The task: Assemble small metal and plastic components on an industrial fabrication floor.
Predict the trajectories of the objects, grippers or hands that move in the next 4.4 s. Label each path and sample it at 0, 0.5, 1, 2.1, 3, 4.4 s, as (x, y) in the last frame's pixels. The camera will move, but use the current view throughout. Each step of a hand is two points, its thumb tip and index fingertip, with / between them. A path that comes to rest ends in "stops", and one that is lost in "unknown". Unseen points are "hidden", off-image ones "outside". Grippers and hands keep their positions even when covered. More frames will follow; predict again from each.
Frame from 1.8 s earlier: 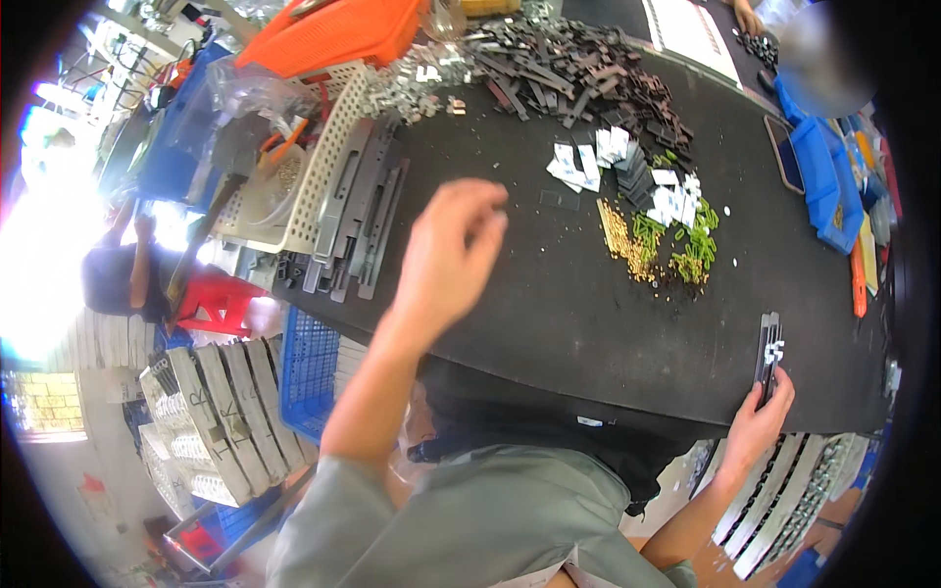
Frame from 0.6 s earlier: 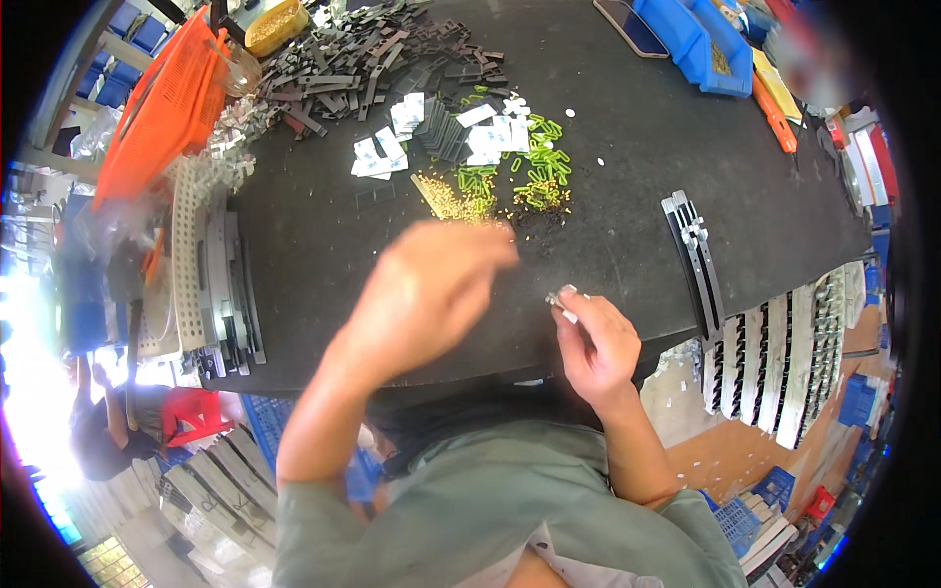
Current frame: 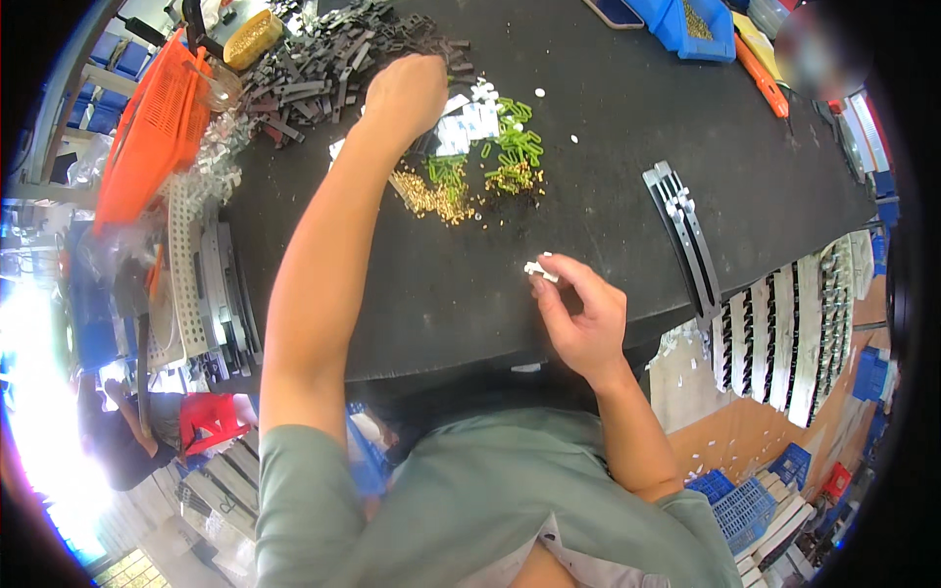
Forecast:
small silver metal latch block: (541, 270) (543, 263) (548, 268) (543, 293) hidden hidden
green plastic oval ring: hidden (385, 237) hidden (346, 181) stops
left hand: (438, 88)/(433, 85) (379, 240)/(374, 236) (427, 91)/(420, 87) (395, 288)/(389, 273) (470, 367)/(472, 342) (404, 300)/(404, 312)
right hand: (538, 283)/(544, 260) (540, 275)/(543, 253) (544, 278)/(548, 256) (557, 293)/(546, 276) (497, 346)/(481, 331) (425, 309)/(419, 310)

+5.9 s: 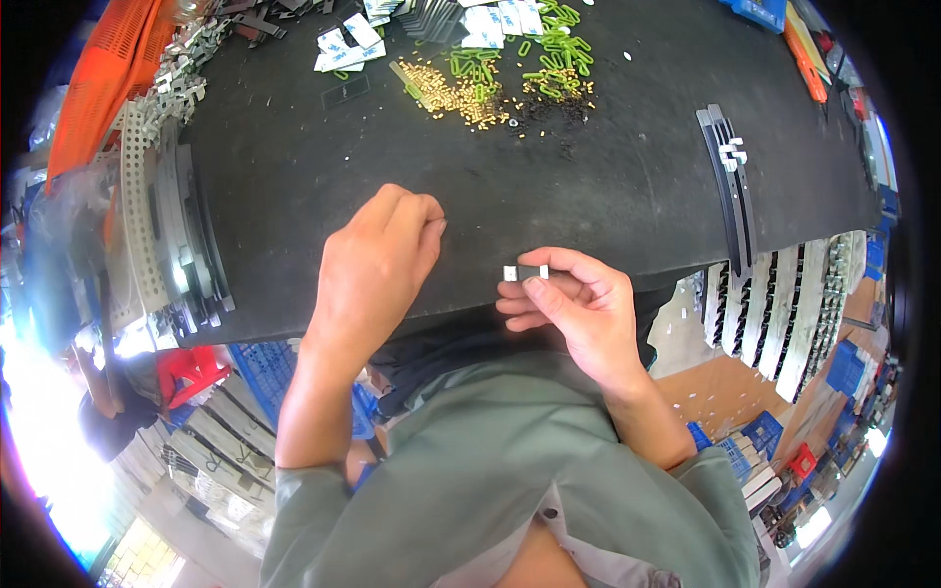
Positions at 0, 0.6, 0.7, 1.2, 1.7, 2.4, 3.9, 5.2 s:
small silver metal latch block: (526, 273) (528, 273) (523, 274) (528, 291) (527, 318) (571, 172) (568, 190) (510, 230)
small black plastic clip: (528, 272) (527, 273) (523, 274) (532, 290) (521, 317) (578, 175) hidden (519, 232)
left hand: (432, 228)/(431, 217) (493, 292)/(504, 276) (485, 292)/(490, 272) (488, 291)/(492, 275) (498, 309)/(498, 302) (425, 124)/(418, 114) (478, 252)/(475, 236) (507, 249)/(502, 240)
right hand: (535, 280)/(519, 256) (535, 280)/(517, 258) (534, 281)/(517, 259) (536, 305)/(523, 277) (529, 331)/(518, 302) (585, 187)/(578, 166) (561, 222)/(566, 194) (550, 228)/(521, 219)

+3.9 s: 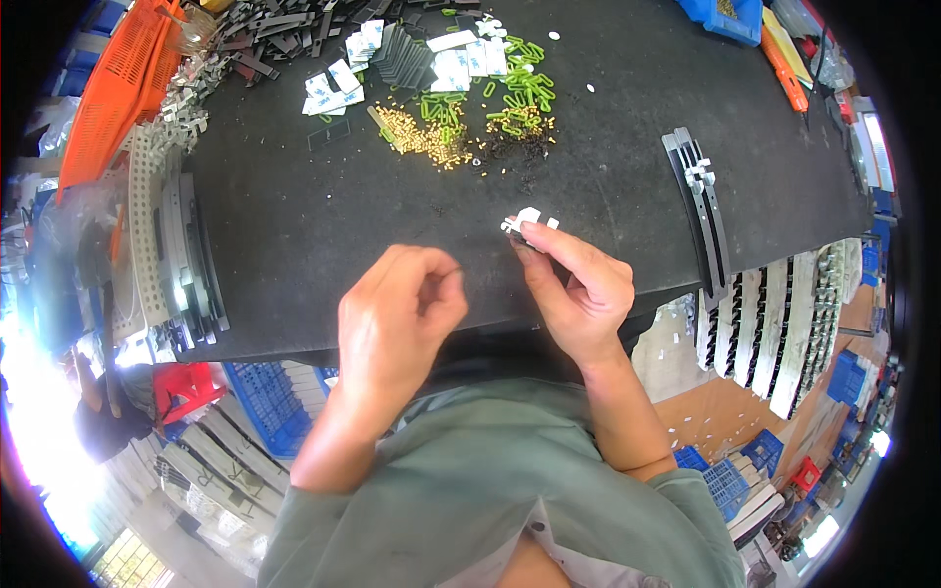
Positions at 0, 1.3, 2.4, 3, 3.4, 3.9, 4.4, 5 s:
small silver metal latch block: (528, 223) (470, 263) (464, 271) (472, 265) (484, 258) (480, 244) (475, 253) (480, 270)
small black plastic clip: hidden (479, 265) (467, 271) (475, 264) (487, 258) (484, 241) (476, 251) (480, 268)
flat gray lever strip with hole: hidden hidden hidden (331, 267) (332, 276) (400, 261) (455, 264) (426, 292)
left hand: (445, 284)/(442, 269) (470, 281)/(461, 272) (259, 73)/(233, 79) (302, 306)/(299, 287) (311, 307)/(293, 287) (399, 280)/(386, 248) (451, 280)/(440, 242) (390, 211)/(377, 180)
right hand: (523, 254)/(523, 227) (506, 260)/(482, 252) (466, 277)/(457, 261) (475, 270)/(465, 253) (482, 263)/(477, 244) (483, 247)/(471, 229) (476, 262)/(469, 236) (478, 275)/(470, 260)

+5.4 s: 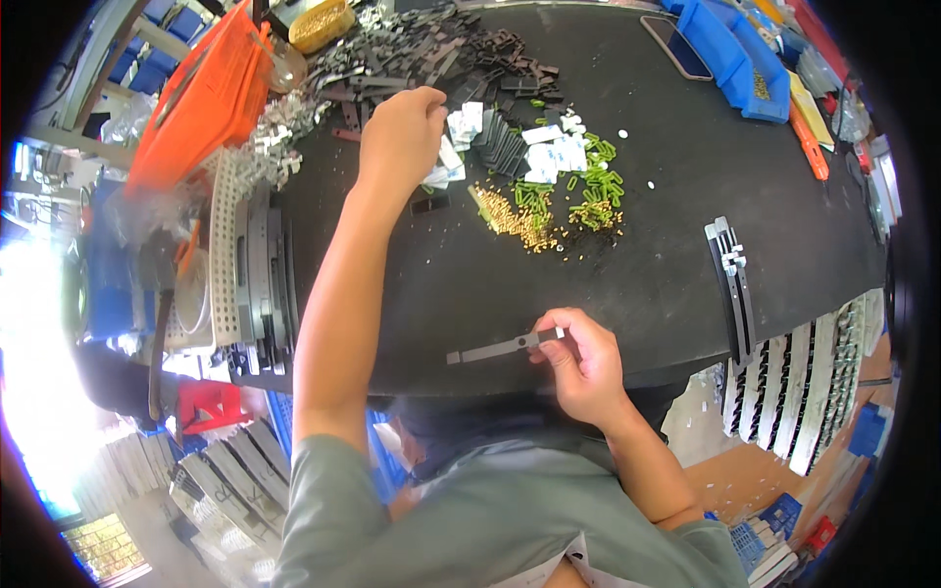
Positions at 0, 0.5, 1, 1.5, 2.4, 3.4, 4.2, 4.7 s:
small silver metal latch block: (548, 335) (548, 327) (550, 335) (552, 332) (549, 334) (567, 315) (579, 322) (668, 300)
green plastic oval ring: (428, 190) (428, 190) (428, 190) (431, 213) (437, 259) hidden hidden hidden
small black plastic clip: (547, 335) (548, 326) (549, 335) (551, 332) (549, 334) (570, 315) (584, 320) (671, 299)
flat gray lever strip with hole: (494, 350) (492, 341) (493, 348) (492, 344) (489, 346) (508, 325) (526, 334) (621, 296)
black slotted plastic slider: hidden hidden (432, 267) (426, 269) (436, 260) (463, 328) (480, 337) (573, 285)
left hand: (442, 110)/(437, 99) (430, 86)/(424, 79) (420, 250)/(411, 246) (428, 187)/(410, 183) (431, 279)/(432, 260) (461, 351)/(452, 309) (306, 273)/(288, 263) (319, 317)/(336, 294)
right hand: (544, 339)/(542, 330) (546, 333)/(541, 322) (543, 339)/(542, 329) (545, 337)/(543, 327) (543, 338)/(541, 329) (564, 319)/(557, 305) (579, 322)/(573, 309) (668, 303)/(663, 286)

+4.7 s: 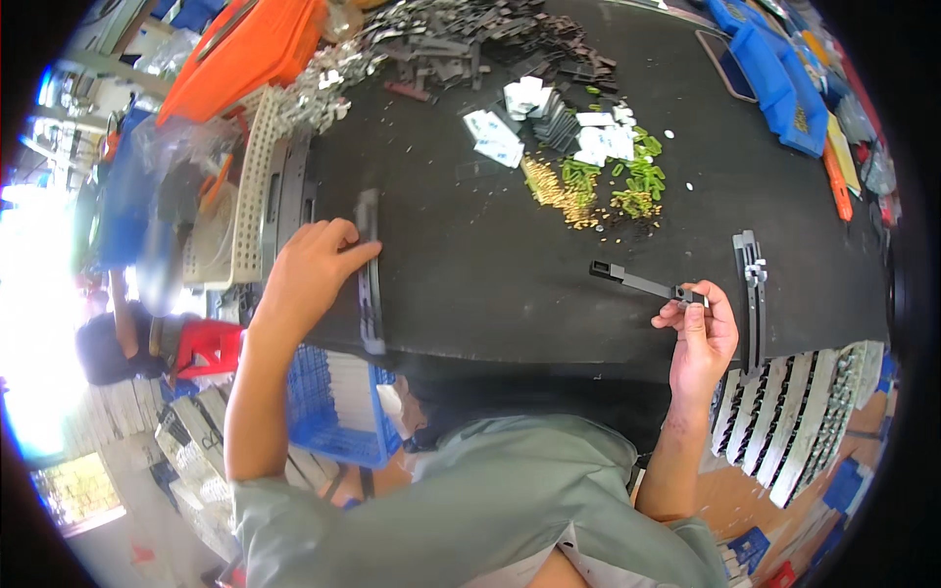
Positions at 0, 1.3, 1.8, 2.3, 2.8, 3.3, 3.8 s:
small silver metal latch block: (694, 298) (714, 282) (722, 283) (727, 283) (719, 303) (679, 314) (670, 339)
small black plastic clip: (697, 298) (716, 282) (723, 283) (728, 284) (721, 304) (680, 313) hidden
flat gray lever strip with hole: (650, 287) (674, 259) (678, 260) (685, 262) (673, 286) (638, 313) hidden
black slotted plastic slider: (603, 270) (616, 228) (624, 232) (640, 233) (618, 261) hidden hidden
long gray metal latch housing: (369, 272) (568, 297) (568, 297) (563, 299) (531, 264) (533, 297) (581, 325)
left hand: (348, 263)/(369, 241) (662, 129)/(656, 121) (555, 257)/(562, 247) (535, 308)/(557, 301) (513, 275)/(518, 266) (512, 310)/(522, 298) (549, 339)/(600, 320)
right hand: (694, 301)/(691, 285) (714, 282)/(712, 270) (719, 283)/(719, 267) (724, 285)/(722, 269) (718, 305)/(717, 287) (675, 313)/(672, 300) (654, 345)/(657, 326)

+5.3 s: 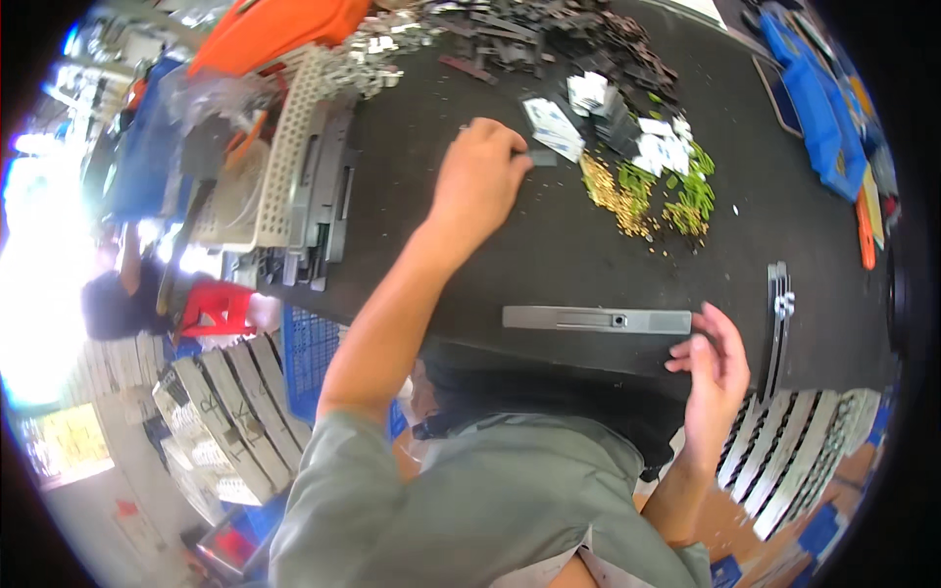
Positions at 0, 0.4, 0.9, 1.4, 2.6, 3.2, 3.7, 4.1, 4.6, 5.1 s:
long gray metal latch housing: (600, 319) (592, 313) (592, 313) (592, 313) (600, 316) (606, 315) (734, 355) (774, 319) (772, 333) (772, 333)
dark rectangular adhesive pad: (538, 157) (637, 356) (605, 328) (561, 293) (683, 319) (668, 320) hidden hidden hidden hidden
left hand: (524, 162)/(516, 151) (615, 361)/(620, 333) (566, 387)/(597, 371) (535, 303)/(532, 264) (638, 343)/(665, 322) (558, 344)/(575, 301) (564, 314)/(563, 284) (399, 75)/(398, 70) (631, 341)/(659, 330) (627, 90)/(620, 82)
right hand: (699, 337)/(704, 307) (645, 360)/(643, 355) (599, 397)/(609, 405) (556, 418)/(574, 414) (523, 357)/(513, 313) (594, 388)/(599, 369) (741, 358)/(749, 358) (777, 335)/(798, 325) (677, 320)/(659, 297) (655, 321)/(671, 297)

